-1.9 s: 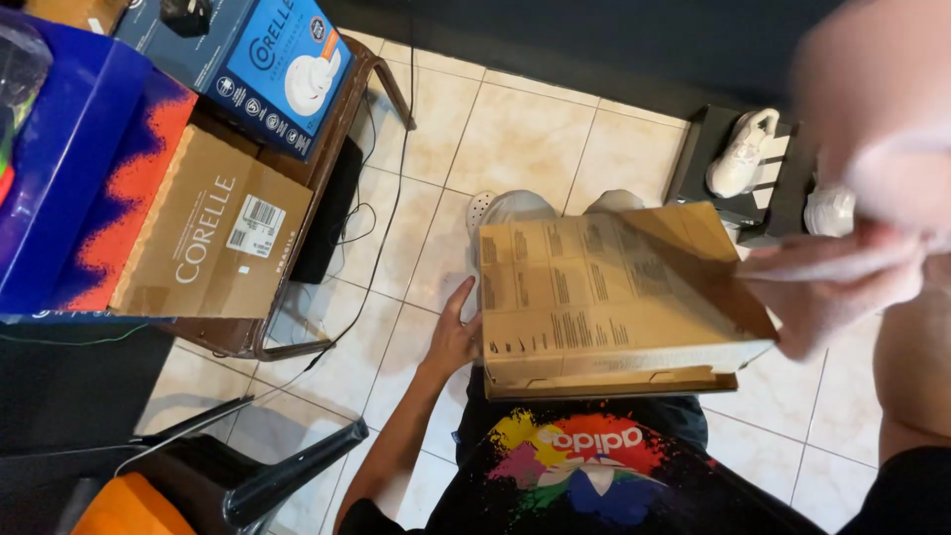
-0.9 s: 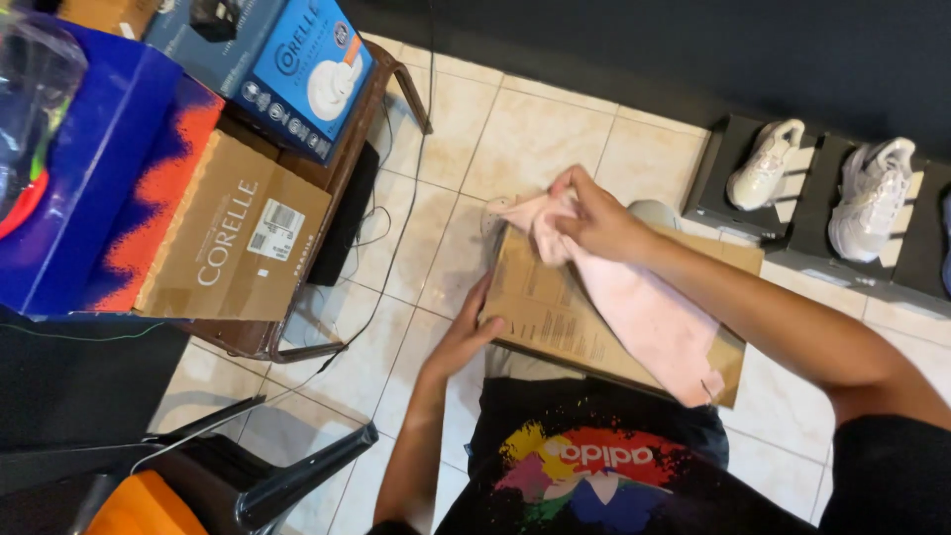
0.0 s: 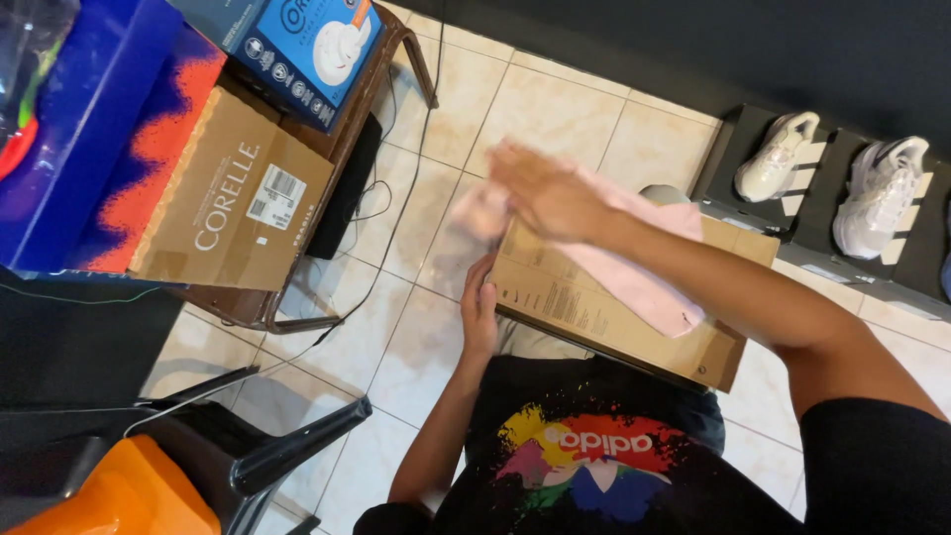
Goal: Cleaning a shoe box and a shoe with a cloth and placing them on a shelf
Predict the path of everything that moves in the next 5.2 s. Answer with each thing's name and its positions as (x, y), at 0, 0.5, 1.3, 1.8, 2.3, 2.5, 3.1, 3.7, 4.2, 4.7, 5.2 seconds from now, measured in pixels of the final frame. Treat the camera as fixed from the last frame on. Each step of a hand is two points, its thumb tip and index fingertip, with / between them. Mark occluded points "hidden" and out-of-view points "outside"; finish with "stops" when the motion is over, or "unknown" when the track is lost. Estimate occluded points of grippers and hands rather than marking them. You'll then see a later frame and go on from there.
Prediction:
brown Nike shoe box: (627, 297) (621, 281) (630, 285) (618, 283) (634, 278) (614, 279) (619, 284) (618, 276) (621, 278) (681, 142) (647, 258)
pink cloth: (617, 260) (607, 241) (582, 211) (607, 233) (583, 282) (662, 267) (686, 252) (692, 311) (717, 342) (811, 332) (828, 447)
left hand: (490, 282)/(497, 258) (486, 282)/(496, 255) (486, 280)/(496, 256) (478, 278)/(490, 252) (476, 278)/(491, 251) (477, 278)/(491, 250) (484, 275)/(496, 247) (485, 275)/(495, 244) (521, 256)/(504, 219) (579, 233)/(581, 92) (707, 314)/(745, 295)
right hand: (506, 216)/(483, 189) (545, 162)/(540, 166) (550, 219)/(545, 175) (566, 238)/(558, 202) (560, 306)/(531, 279) (622, 283)/(599, 251) (623, 236)/(613, 204) (653, 322)/(633, 280) (728, 336)/(726, 312) (837, 307)/(833, 288) (734, 364)/(810, 262)

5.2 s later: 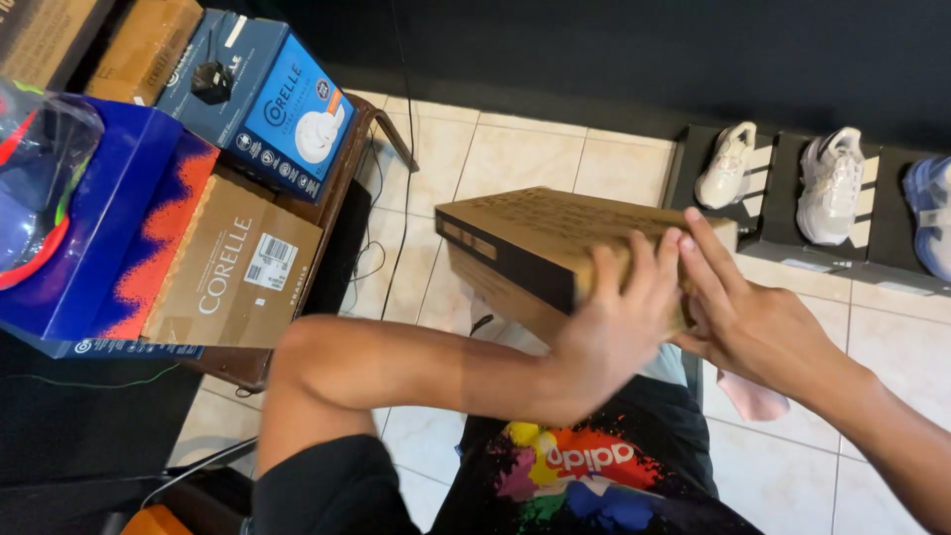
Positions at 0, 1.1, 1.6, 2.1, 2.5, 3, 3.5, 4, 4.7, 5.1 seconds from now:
brown Nike shoe box: (565, 253) (627, 325) outside outside outside outside outside outside stops
pink cloth: (752, 395) hidden (797, 117) (766, 3) outside outside outside outside outside outside
left hand: (614, 288)/(642, 268) (508, 306)/(508, 283) outside outside outside outside outside outside outside outside
right hand: (671, 340)/(692, 233) (765, 387)/(741, 375) (795, 9)/(711, 64) outside outside outside outside outside outside outside

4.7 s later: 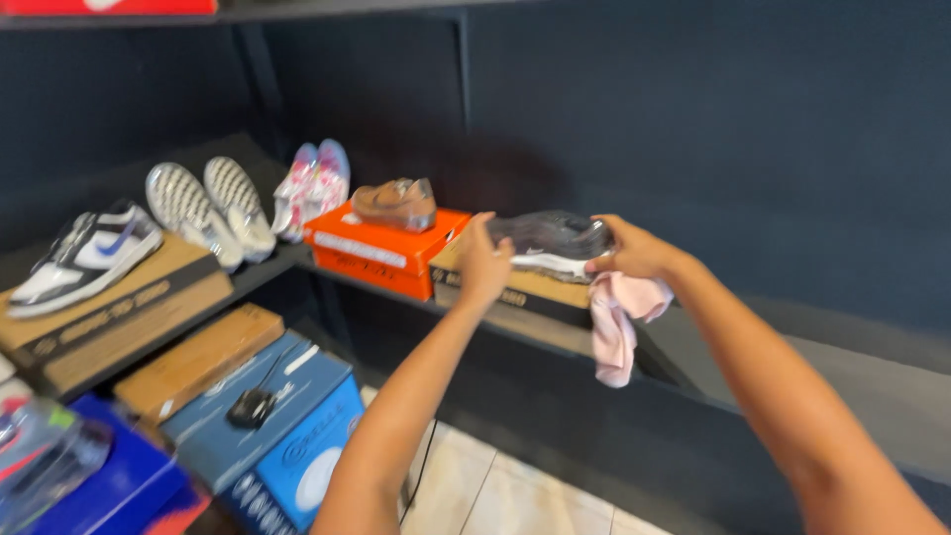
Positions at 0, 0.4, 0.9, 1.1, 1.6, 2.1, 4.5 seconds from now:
pink cloth: (621, 315) (610, 311) (532, 231) (532, 227) (607, 245) (714, 456) outside
black sneaker with white sole: (550, 245) (539, 229) (498, 231) (498, 231) (498, 231) hidden hidden
left hand: (510, 244)/(494, 217) (489, 240)/(473, 226) (520, 270)/(497, 246) (520, 272)/(501, 248) (543, 292)/(508, 253) (679, 483)/(661, 422) outside
right hand: (587, 273)/(593, 224) (571, 260)/(583, 222) (534, 224)/(546, 202) (548, 218)/(548, 203) (636, 253)/(627, 243) (759, 470)/(749, 469) outside

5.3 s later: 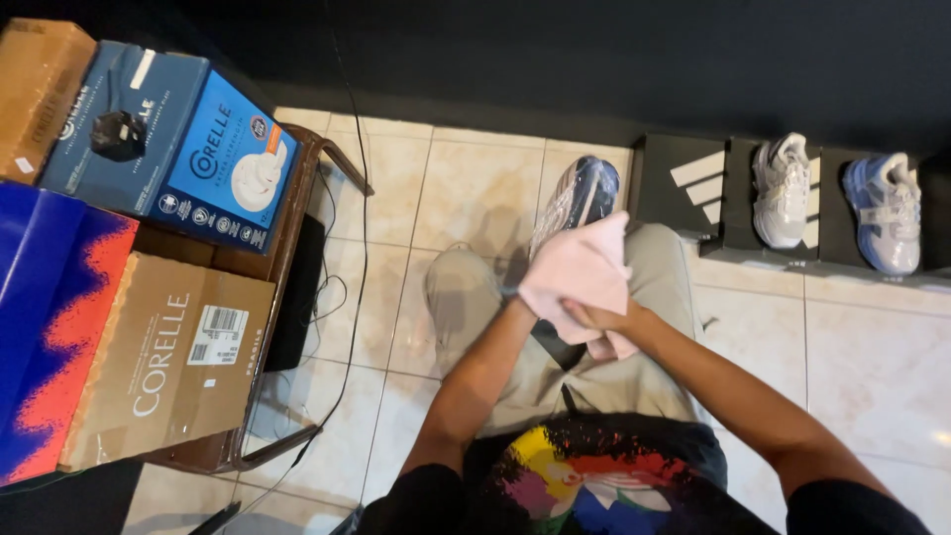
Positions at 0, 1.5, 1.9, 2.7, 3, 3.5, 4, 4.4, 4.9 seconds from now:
pink cloth: (580, 275) (589, 229) (539, 285) (546, 315) (560, 315) (559, 317) (598, 294) (589, 297) (605, 292)
white and cream sneaker with dark sole: (576, 208) (545, 309) (556, 243) (566, 237) (551, 236) (574, 242) (559, 311) (556, 319) (554, 318)
left hand: (572, 229)/(617, 243) (525, 236)/(538, 206) (517, 255)/(527, 213) (537, 270)/(546, 253) (526, 253)/(510, 225) (553, 254)/(556, 234) (555, 271)/(560, 255) (556, 275)/(555, 254) (555, 278)/(574, 264)
right hand: (568, 275)/(566, 243) (546, 279)/(531, 256) (550, 344)/(526, 343) (546, 319)/(546, 267) (569, 304)/(581, 273) (562, 322)/(552, 278) (586, 271)/(573, 234) (580, 252)/(566, 229) (599, 264)/(578, 240)

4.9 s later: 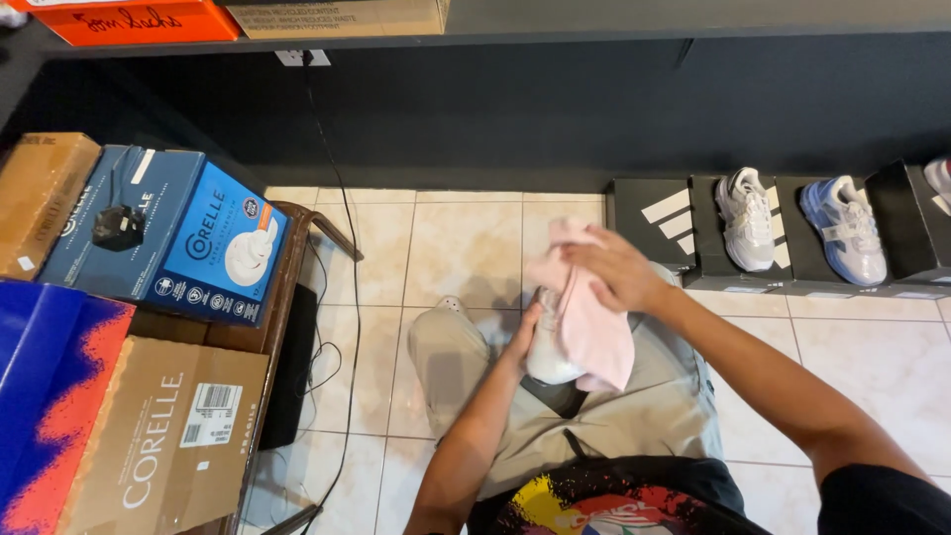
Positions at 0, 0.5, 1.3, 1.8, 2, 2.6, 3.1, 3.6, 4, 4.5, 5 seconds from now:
pink cloth: (591, 309) (592, 323) (563, 308) (576, 303) (566, 314) (570, 293) (564, 287) (549, 278) (549, 295) (539, 279) (608, 310)
white and cream sneaker with dark sole: (551, 345) (567, 359) (539, 352) (551, 358) (536, 365) (587, 356) (578, 336) (563, 344) (570, 351) (568, 349) (551, 336)
left hand: (547, 305)/(563, 290) (557, 315)/(554, 294) (538, 309)/(546, 278) (535, 314)/(551, 303) (549, 313)/(552, 294) (562, 311)/(565, 296) (557, 328)/(555, 306) (555, 322)/(561, 309) (557, 320)/(562, 309) (553, 314)/(560, 307) (555, 343)/(602, 292)
right hand: (582, 284)/(560, 265) (572, 278)/(561, 266) (574, 270)/(561, 233) (584, 244)/(566, 236) (585, 255)/(570, 240) (588, 255)/(589, 239) (573, 253)/(580, 247) (559, 276)/(550, 251) (559, 283)/(547, 259) (541, 296)/(534, 269) (599, 237)/(594, 245)

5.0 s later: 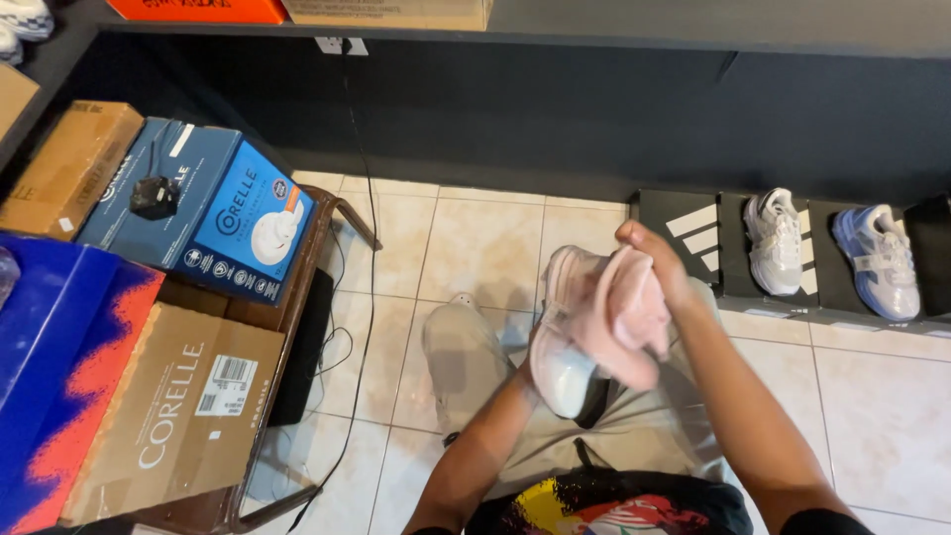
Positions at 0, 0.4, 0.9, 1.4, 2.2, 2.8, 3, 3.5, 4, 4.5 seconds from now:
pink cloth: (624, 312) (581, 326) (589, 306) (579, 332) (567, 326) (612, 327) (579, 344) (599, 347) (606, 333) (599, 305)
white and cream sneaker with dark sole: (565, 334) (575, 335) (585, 346) (551, 305) (525, 286) (538, 263) (512, 273) (519, 294) (541, 275) (572, 283)
left hand: (568, 341)/(619, 294) (556, 310)/(576, 308) (565, 302)/(565, 285) (545, 302)/(561, 300) (517, 288)/(510, 277) (511, 275)/(500, 259) (485, 276)/(499, 259) (506, 312)/(519, 287) (515, 271)/(508, 261) (531, 260)/(560, 252)
right hand: (620, 239)/(614, 247) (565, 301)/(562, 272) (584, 273)/(571, 248) (575, 330)/(563, 288) (565, 327)/(577, 281) (603, 330)/(614, 303) (562, 362)/(566, 334) (573, 334)/(593, 297) (588, 331)/(598, 301) (572, 343)/(587, 277)

